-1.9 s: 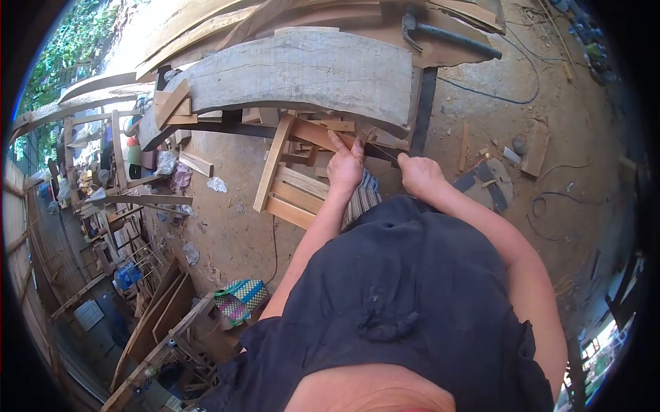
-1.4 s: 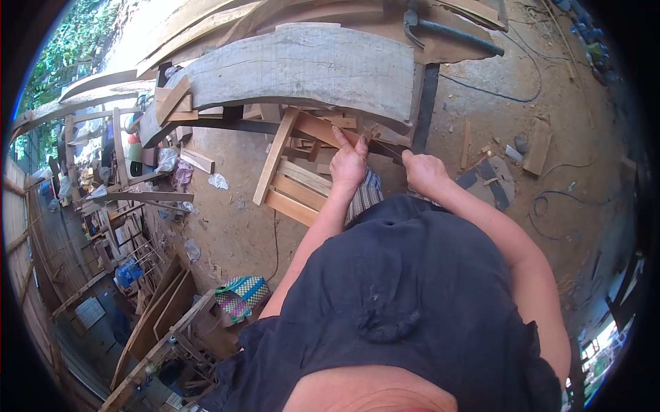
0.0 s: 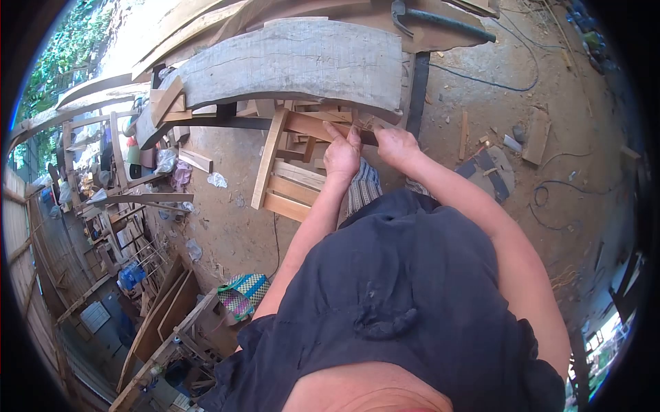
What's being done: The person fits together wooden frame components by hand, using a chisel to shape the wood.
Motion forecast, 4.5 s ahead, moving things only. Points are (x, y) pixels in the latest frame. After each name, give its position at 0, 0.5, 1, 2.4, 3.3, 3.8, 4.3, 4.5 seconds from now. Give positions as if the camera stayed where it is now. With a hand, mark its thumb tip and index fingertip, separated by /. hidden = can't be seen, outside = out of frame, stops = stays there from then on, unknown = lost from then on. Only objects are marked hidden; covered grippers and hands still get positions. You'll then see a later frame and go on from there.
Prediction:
long thin metal blade tool: (371, 128) (370, 132) (376, 137) (368, 132) (367, 131) (377, 140) (370, 137) (371, 143)
right hand: (384, 141)/(381, 136) (387, 145)/(385, 141) (396, 150)/(394, 146) (381, 144)/(379, 142) (381, 142)/(380, 140) (401, 156)/(399, 154) (395, 146)/(396, 146) (392, 160)/(395, 156)

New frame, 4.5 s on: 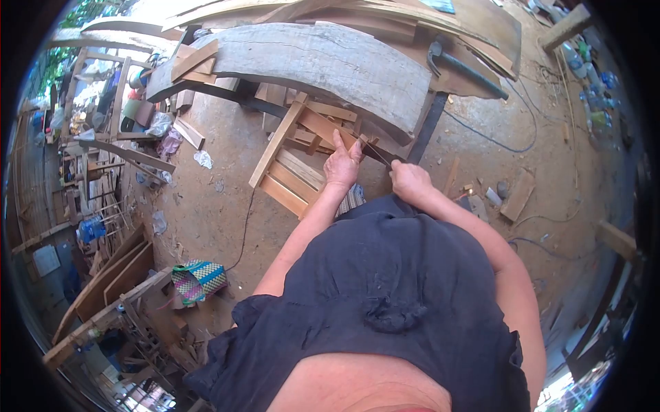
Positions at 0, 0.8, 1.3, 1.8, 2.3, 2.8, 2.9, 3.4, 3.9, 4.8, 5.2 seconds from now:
slatted wooden frame: (304, 158) (297, 160) (292, 160) (291, 160) (296, 167) (291, 163) (288, 162) (281, 158) (275, 199) (274, 218) (283, 209)
long thin metal blade tool: (379, 156) (403, 142) (359, 98) (342, 106) (296, 126) (369, 81) (373, 81) stops
left hand: (359, 145)/(331, 130) (354, 138)/(335, 138) (345, 143)/(332, 149) (345, 144)/(333, 151) (350, 154)/(339, 157) (338, 151)/(329, 159) (332, 150)/(325, 161) (335, 146)/(322, 153) (276, 168)/(282, 180) (257, 184)/(272, 193) (273, 172)/(287, 182)
right hand: (394, 175)/(397, 173) (375, 149)/(361, 134) (339, 132)/(350, 129) (307, 136)/(339, 134) (274, 121)/(300, 133) (377, 95)/(370, 92) stops

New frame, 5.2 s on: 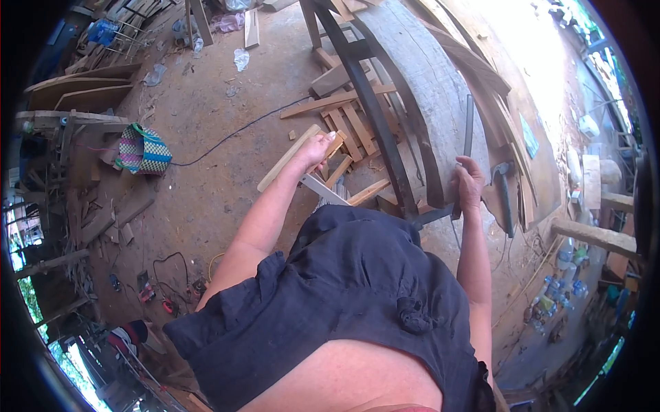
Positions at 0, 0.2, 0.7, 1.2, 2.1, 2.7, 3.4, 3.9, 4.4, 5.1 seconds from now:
slatted wooden frame: (307, 167) (312, 165) (325, 154) (341, 149) (345, 133) (341, 133) stops
long thin metal blade tool: (466, 152) (467, 151) (467, 152) (469, 152) (470, 153) (464, 159) (414, 184) (412, 183) (409, 186) (408, 176)
left hand: (332, 133)/(330, 149) (342, 134)/(338, 149) (373, 148)/(358, 154) (393, 157)/(376, 159) (401, 162)/(386, 153) stops
right hand: (459, 166)/(457, 158) (459, 166)/(457, 158) (459, 168)/(457, 159) (460, 168)/(458, 160) (461, 167)/(459, 159) (460, 170)/(465, 151) (412, 192)/(416, 189) (412, 193)/(415, 192) (409, 195)/(414, 197) (409, 184)/(410, 184)

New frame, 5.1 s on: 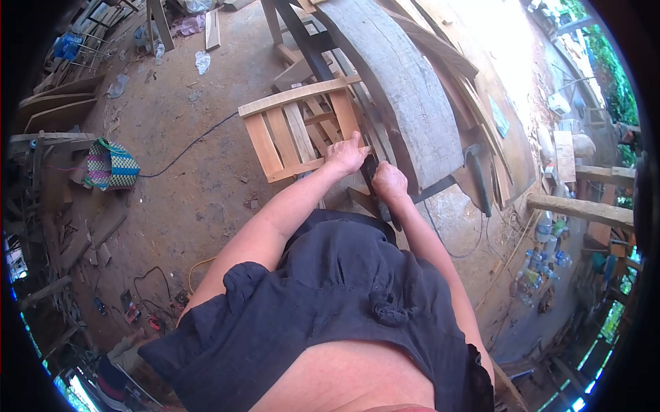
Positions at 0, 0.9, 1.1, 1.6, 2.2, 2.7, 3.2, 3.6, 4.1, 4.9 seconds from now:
long thin metal blade tool: (378, 165) (384, 172) (382, 168) (385, 173) (384, 167) (382, 167) (385, 172) (387, 172) (388, 176) (380, 157)
right hand: (381, 174)/(381, 173) (390, 193)/(391, 196) (388, 187)/(388, 189) (390, 190)/(391, 192) (387, 180)/(388, 181) (388, 180)/(388, 180) (392, 191)/(392, 191) (393, 191)/(393, 192) (395, 195)/(393, 196) (380, 167)/(379, 167)

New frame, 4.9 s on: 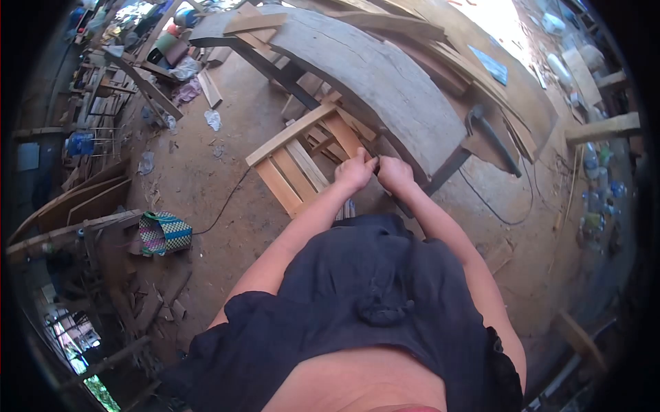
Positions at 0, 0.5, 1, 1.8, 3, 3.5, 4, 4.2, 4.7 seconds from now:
long thin metal blade tool: (378, 159) (380, 161) (381, 162) (392, 175) (389, 172) (392, 178) (394, 179) (387, 167) (388, 169)
right hand: (381, 168)/(383, 168) (385, 171)/(386, 171) (387, 174)/(387, 174) (405, 197)/(405, 197) (398, 187)/(399, 190) (405, 198)/(407, 202) (407, 198)/(410, 203) (392, 177)/(395, 182) (399, 184)/(398, 186)

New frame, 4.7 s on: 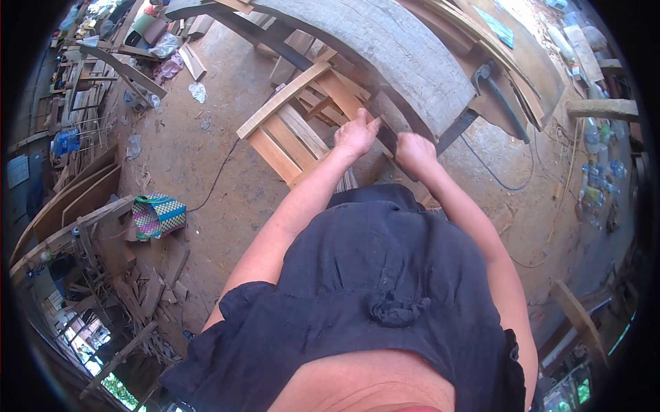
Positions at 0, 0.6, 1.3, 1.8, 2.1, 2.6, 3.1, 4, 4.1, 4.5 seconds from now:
right hand: (404, 146)/(403, 148) (394, 136)/(396, 140) (395, 133)/(395, 135) (391, 128)/(392, 131) (412, 157)/(413, 158) (408, 153)/(411, 157) (400, 141)/(403, 145) (398, 137)/(398, 139) (395, 132)/(394, 134) (406, 148)/(405, 149)

